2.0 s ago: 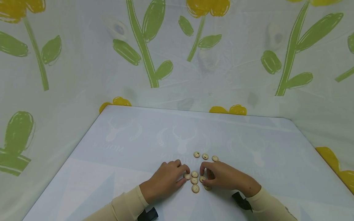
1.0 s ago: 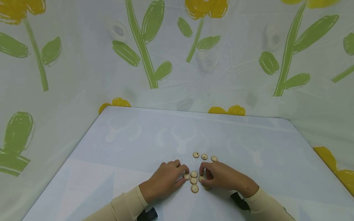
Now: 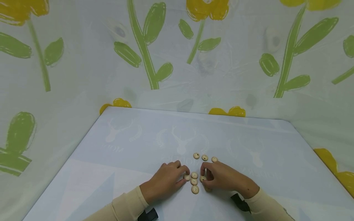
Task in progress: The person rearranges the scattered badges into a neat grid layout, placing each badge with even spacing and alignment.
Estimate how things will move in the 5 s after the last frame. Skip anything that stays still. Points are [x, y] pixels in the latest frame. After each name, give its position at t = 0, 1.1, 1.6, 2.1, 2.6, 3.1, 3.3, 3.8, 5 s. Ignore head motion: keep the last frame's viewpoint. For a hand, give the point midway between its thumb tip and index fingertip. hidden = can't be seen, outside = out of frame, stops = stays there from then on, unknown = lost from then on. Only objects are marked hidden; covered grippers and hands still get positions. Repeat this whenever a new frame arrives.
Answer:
round wooden badge with dark mark: [203, 179] [200, 169] [199, 167] [197, 165] stops
right hand: [201, 181] [199, 171] [197, 169] [195, 167] [193, 166] [193, 166] [193, 166] [195, 165] [203, 180]

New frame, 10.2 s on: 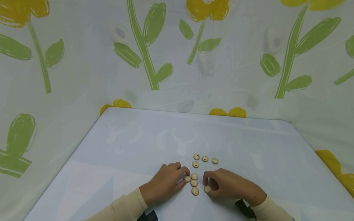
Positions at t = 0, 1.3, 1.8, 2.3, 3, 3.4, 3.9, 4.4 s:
round wooden badge: [207, 188] [206, 182] [206, 177] [206, 171] [205, 167] stops
right hand: [205, 192] [203, 186] [204, 179] [203, 173] [203, 170] stops

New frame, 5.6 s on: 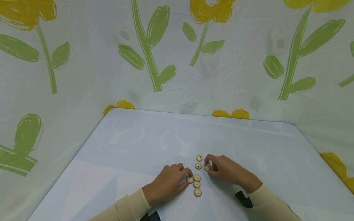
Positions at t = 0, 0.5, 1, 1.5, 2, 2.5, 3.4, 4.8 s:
right hand: [206, 171] [204, 174] [199, 178] [197, 182] stops

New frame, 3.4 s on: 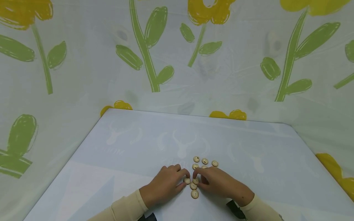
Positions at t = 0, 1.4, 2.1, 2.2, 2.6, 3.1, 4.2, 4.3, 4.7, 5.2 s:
round wooden badge: [195, 180] [197, 180] [198, 180] [198, 180] [203, 175] [209, 171] [214, 169] stops
right hand: [194, 185] [195, 183] [196, 183] [196, 182] [201, 178] [206, 173] [212, 171] stops

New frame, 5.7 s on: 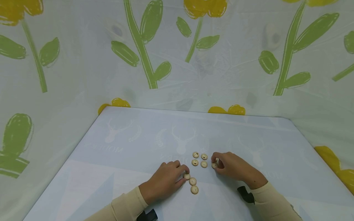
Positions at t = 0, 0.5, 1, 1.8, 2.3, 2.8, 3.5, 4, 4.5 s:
right hand: [213, 168] [213, 168] [213, 168] [213, 168] [210, 167] [204, 174] [195, 189] [193, 192] [193, 193]

